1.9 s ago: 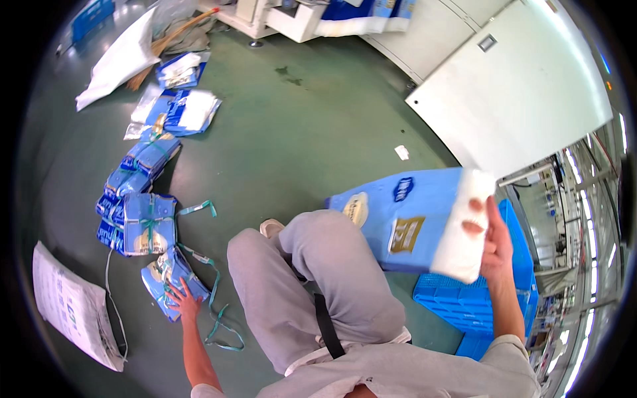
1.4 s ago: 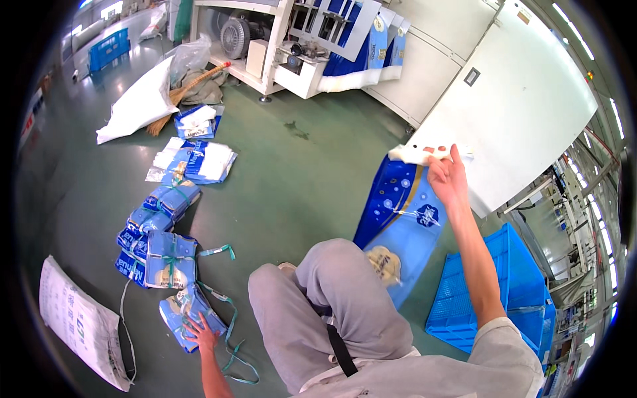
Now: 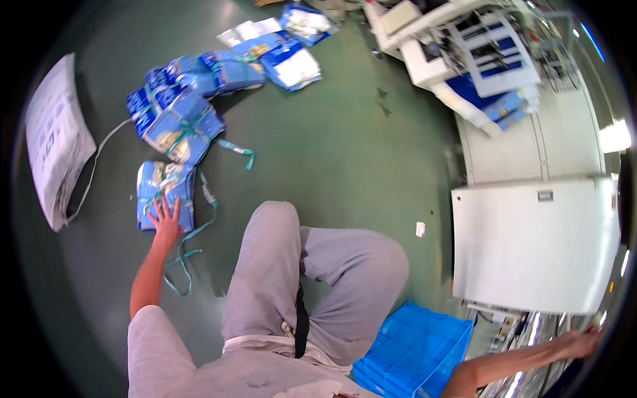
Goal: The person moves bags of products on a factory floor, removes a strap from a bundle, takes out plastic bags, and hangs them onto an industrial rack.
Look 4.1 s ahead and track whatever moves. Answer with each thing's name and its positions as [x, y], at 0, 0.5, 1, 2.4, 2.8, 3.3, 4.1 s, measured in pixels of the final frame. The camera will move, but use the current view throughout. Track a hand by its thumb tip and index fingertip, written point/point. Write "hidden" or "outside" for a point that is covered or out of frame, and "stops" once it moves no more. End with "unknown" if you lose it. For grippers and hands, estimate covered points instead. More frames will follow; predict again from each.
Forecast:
stack of blue plastic bags with white header: hidden [321, 160] [380, 223] [458, 238] [435, 362] [428, 317] [395, 197]

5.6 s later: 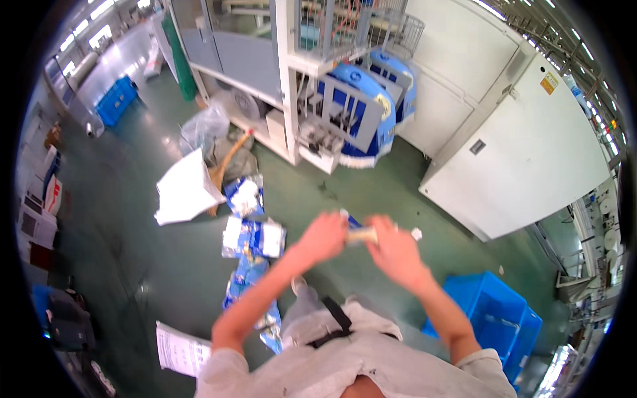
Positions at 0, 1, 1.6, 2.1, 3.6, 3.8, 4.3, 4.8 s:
stack of blue plastic bags with white header: [356, 229] [316, 160] [348, 98] [355, 71] [353, 72] [352, 70] [355, 69] [358, 73]
left hand: [340, 240]/[341, 233] [298, 149]/[295, 142] [336, 90]/[338, 83] [343, 66]/[349, 58] [344, 66]/[350, 62] [343, 66]/[348, 61] [345, 66]/[352, 59] [355, 63]/[360, 56]
right hand: [371, 246]/[372, 227] [315, 149]/[312, 139] [357, 92]/[358, 86] [365, 69]/[368, 68] [361, 70]/[362, 68] [362, 70]/[361, 67] [364, 66]/[366, 64] [368, 66]/[374, 67]

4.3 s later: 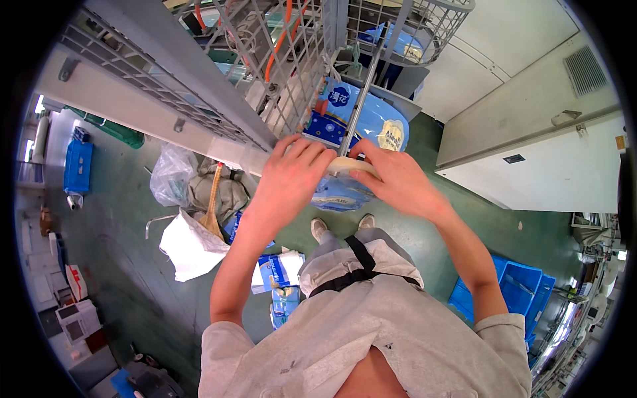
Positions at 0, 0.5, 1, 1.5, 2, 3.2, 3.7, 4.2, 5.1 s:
stack of blue plastic bags with white header: [340, 187] [346, 173] [357, 144] [365, 152] [367, 152] [339, 209] [330, 207] [341, 201] [357, 154]
long metal rod: [362, 95] [362, 95] [362, 95] [362, 95] [349, 97] [339, 143] [323, 135] [312, 150] [322, 169]
left hand: [319, 173]/[327, 157] [333, 140]/[341, 125] [346, 83]/[352, 66] [329, 103]/[333, 74] [331, 127]/[325, 143] [310, 227]/[305, 237] [293, 242]/[289, 250] [303, 180]/[307, 185] [352, 114]/[345, 117]
right hand: [358, 175]/[361, 159] [363, 145]/[373, 139] [370, 88]/[376, 85] [375, 108]/[374, 99] [363, 103]/[358, 89] [336, 190]/[337, 169] [322, 189]/[314, 172] [327, 189]/[330, 169] [380, 117]/[379, 94]

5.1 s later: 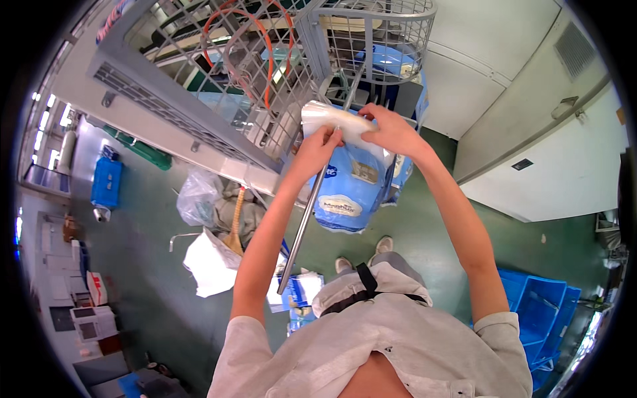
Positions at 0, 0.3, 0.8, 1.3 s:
long metal rod: [317, 184] [320, 184] [324, 189] [286, 195]
left hand: [341, 133]/[338, 137] [333, 147]/[343, 154] [328, 151]/[339, 158] [323, 126]/[323, 139]
right hand: [365, 133]/[364, 112] [379, 139]/[377, 119] [406, 236]/[410, 228] [392, 279]/[392, 271]

